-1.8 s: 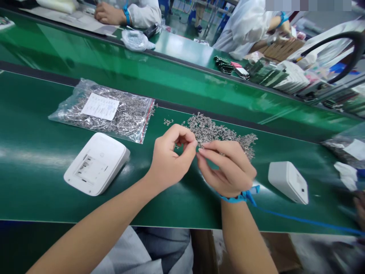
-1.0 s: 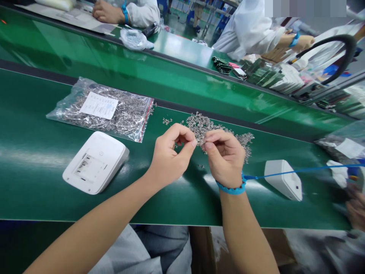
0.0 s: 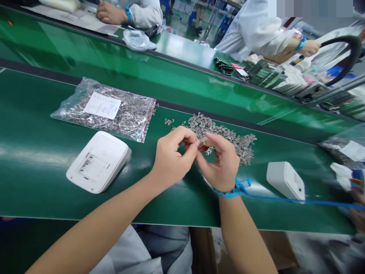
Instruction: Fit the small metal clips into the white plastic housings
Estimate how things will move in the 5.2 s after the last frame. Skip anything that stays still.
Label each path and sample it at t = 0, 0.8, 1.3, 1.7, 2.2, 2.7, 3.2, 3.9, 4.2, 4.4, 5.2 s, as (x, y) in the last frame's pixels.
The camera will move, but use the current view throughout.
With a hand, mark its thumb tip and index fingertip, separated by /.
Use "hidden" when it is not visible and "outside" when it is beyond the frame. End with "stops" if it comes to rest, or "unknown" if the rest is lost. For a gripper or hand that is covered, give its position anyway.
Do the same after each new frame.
left hand: (196, 143)/(195, 146) (198, 147)/(194, 147) (193, 146)/(205, 149) (199, 145)/(206, 146) (204, 148)/(207, 148) (204, 147)/(205, 150) (197, 144)/(199, 151) (194, 142)/(198, 148) (194, 143)/(197, 149) (196, 145)/(199, 152) (194, 152)/(197, 159)
right hand: (197, 150)/(206, 134) (200, 153)/(194, 156) (196, 151)/(196, 156) (205, 142)/(200, 149) (210, 138)/(202, 149) (209, 144)/(202, 157) (200, 151)/(199, 149) (199, 149)/(196, 160) (197, 150)/(197, 153) (201, 151)/(195, 152) (199, 153)/(198, 153)

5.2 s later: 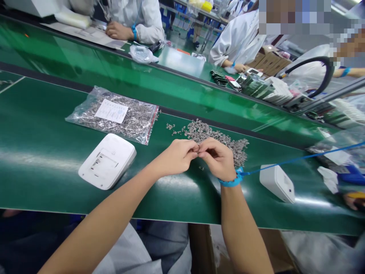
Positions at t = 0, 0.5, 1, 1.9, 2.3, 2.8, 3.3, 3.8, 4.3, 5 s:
left hand: (194, 153)/(197, 159) (190, 143)/(193, 149) (188, 149)/(191, 157) (193, 144)/(194, 148) (193, 148)/(192, 152) (192, 149)/(194, 153) (194, 148)/(191, 153) (194, 137)/(193, 157) (196, 148)/(195, 149) (192, 140)/(198, 160)
right hand: (199, 153)/(197, 154) (193, 150)/(192, 156) (194, 154)/(189, 156) (198, 145)/(197, 144) (196, 149)/(192, 148) (197, 145)/(195, 149) (198, 141)/(196, 151) (196, 146)/(194, 151) (197, 142)/(195, 148) (202, 145)/(197, 148)

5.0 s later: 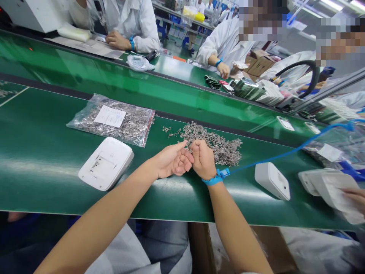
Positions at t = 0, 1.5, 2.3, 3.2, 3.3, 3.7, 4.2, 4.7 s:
white plastic housing: (273, 180) (273, 180) (273, 180) (277, 179) (279, 183) (208, 195) (207, 201) (206, 200)
left hand: (187, 141)/(192, 160) (190, 147)/(189, 152) (178, 138)/(180, 141) (191, 153)/(191, 156) (194, 160)/(194, 163) (201, 181)/(201, 172) (200, 191)/(203, 178) (200, 189)/(201, 180)
right hand: (195, 145)/(191, 149) (192, 148)/(190, 151) (194, 144)/(189, 145) (281, 173)/(275, 171) (287, 183)/(281, 182) (213, 175)/(209, 172) (214, 181)/(208, 179) (208, 179)/(205, 179)

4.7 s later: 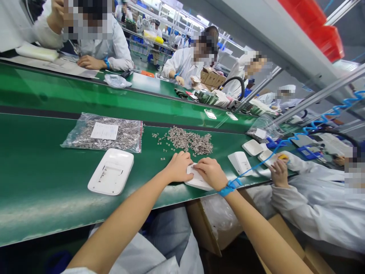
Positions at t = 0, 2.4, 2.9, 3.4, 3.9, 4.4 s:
left hand: (192, 175)/(191, 169) (186, 163)/(186, 163) (188, 164)/(190, 161) (189, 167)/(187, 167) (189, 167)/(187, 168) (191, 169)/(187, 168)

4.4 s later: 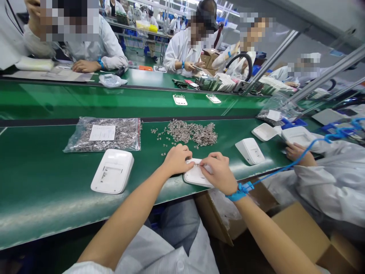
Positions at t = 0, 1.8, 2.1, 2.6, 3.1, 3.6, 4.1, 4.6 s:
white plastic housing: (112, 171) (111, 170) (67, 173) (45, 173) stops
white plastic housing: (198, 173) (138, 185) (102, 179) (85, 170) stops
white plastic housing: (250, 151) (245, 162) (206, 181) (176, 185) (168, 183) (164, 186) (167, 185) (165, 182)
left hand: (193, 162)/(189, 161) (120, 189)/(113, 178) (81, 186)/(69, 181) (166, 182)/(164, 171) (155, 173)/(159, 168) (154, 170)/(159, 172) (160, 175)/(156, 172) (162, 175)/(158, 172)
right hand: (202, 165)/(200, 165) (226, 165)/(228, 159) (183, 179)/(186, 179) (160, 153)/(160, 155) (170, 162)/(168, 164) (168, 176)/(166, 179) (166, 175)/(169, 174) (173, 184)/(163, 181)

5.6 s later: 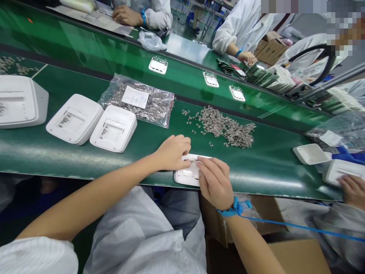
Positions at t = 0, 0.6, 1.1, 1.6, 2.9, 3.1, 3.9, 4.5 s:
white plastic housing: (193, 170) (177, 165) (167, 136) (159, 141) (159, 141) (159, 141) (155, 144) (134, 135)
left hand: (187, 160)/(183, 158) (168, 155)/(164, 158) (175, 142)/(172, 144) (208, 146)/(213, 145) (210, 137)/(207, 135) (215, 139)/(211, 133) (154, 143)/(150, 141) (135, 135)/(131, 138)
right hand: (202, 174)/(195, 164) (280, 159)/(287, 155) (289, 160)/(290, 161) unknown

